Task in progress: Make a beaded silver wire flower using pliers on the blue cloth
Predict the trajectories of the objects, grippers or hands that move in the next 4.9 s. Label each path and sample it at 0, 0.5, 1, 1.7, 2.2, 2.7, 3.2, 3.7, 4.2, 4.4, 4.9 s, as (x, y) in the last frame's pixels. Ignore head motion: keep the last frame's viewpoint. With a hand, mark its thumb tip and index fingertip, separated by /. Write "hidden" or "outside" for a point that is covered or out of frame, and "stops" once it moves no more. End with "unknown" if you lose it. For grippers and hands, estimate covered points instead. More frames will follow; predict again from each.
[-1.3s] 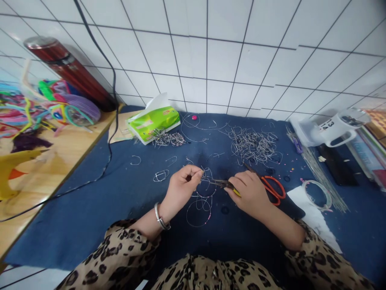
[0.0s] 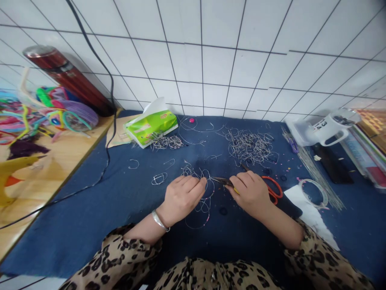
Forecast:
right hand: (230, 187)/(232, 180) (230, 187)/(231, 181) (230, 187)/(231, 181) (231, 188)/(232, 181) (230, 189)/(231, 182) (229, 188)/(232, 182) (230, 188)/(232, 182) (229, 189)/(231, 183) (228, 190)/(232, 187) (228, 190)/(232, 186) (225, 191)/(230, 190)

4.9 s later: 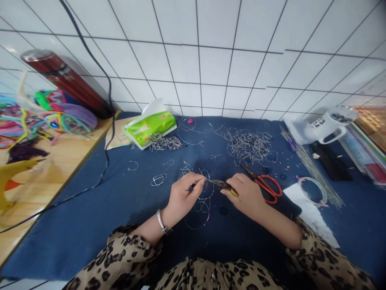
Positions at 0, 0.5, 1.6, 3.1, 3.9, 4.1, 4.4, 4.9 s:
yellow-handled needle-nose pliers: (226, 187) (219, 195) (217, 199) stops
bent silver wire piece: (206, 180) (204, 179) (204, 183) (205, 183) (202, 187) stops
left hand: (202, 182)/(206, 181) (200, 186)/(204, 182) (202, 189)/(204, 189) (203, 189)/(205, 189) (200, 192)/(201, 194) stops
right hand: (224, 190)/(229, 189) (219, 200)/(218, 208) (216, 203)/(216, 214) (215, 204)/(218, 215) (216, 209)/(220, 214) stops

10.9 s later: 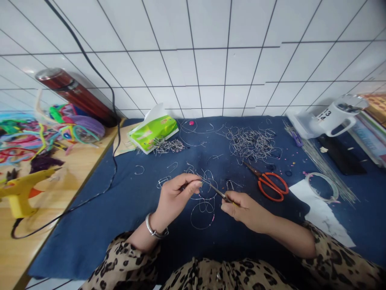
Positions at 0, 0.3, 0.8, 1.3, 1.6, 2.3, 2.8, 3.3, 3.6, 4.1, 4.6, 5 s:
yellow-handled needle-nose pliers: (227, 198) (223, 199) (219, 203) (220, 197) (221, 197) (223, 193) (220, 203) (221, 200) stops
bent silver wire piece: (201, 182) (200, 181) (198, 181) (199, 181) (201, 181) (204, 183) (201, 192) (203, 192) stops
left hand: (199, 184)/(200, 180) (198, 181)/(197, 184) (197, 183)/(196, 185) (198, 182)/(197, 186) (201, 184)/(200, 184) (204, 184)/(203, 181) (202, 184)/(198, 185) (204, 188)/(199, 190) (204, 189)/(199, 191) (203, 188)/(201, 187) stops
right hand: (222, 205)/(228, 211) (220, 206)/(227, 212) (217, 209)/(222, 208) (219, 204)/(225, 199) (220, 203)/(225, 200) (223, 199)/(228, 197) (218, 207)/(218, 216) (219, 205)/(219, 215) (219, 205)/(220, 215) (218, 206)/(223, 214) stops

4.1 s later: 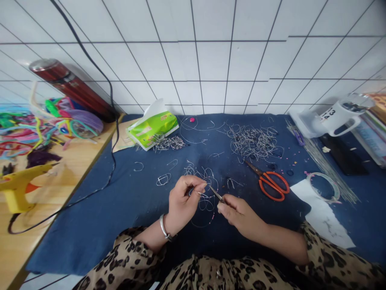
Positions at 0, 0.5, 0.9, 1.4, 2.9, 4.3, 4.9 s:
left hand: (203, 187)/(202, 186) (204, 187)/(202, 186) (205, 188)/(204, 186) (203, 191)/(209, 187) (202, 191)/(207, 185) stops
right hand: (219, 205)/(223, 213) (220, 204)/(221, 213) (219, 202)/(224, 212) (220, 203)/(225, 210) (222, 202)/(231, 206) stops

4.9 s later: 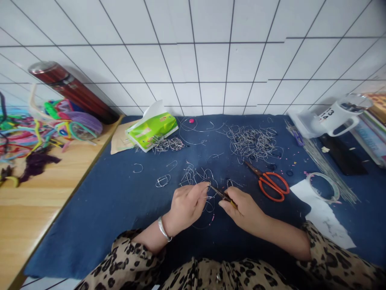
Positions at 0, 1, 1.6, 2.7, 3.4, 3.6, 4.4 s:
bent silver wire piece: (207, 188) (205, 191) (199, 186) (206, 189) stops
left hand: (204, 193)/(209, 184) (201, 194)/(207, 188) (196, 189)/(200, 183) (203, 194)/(207, 188) stops

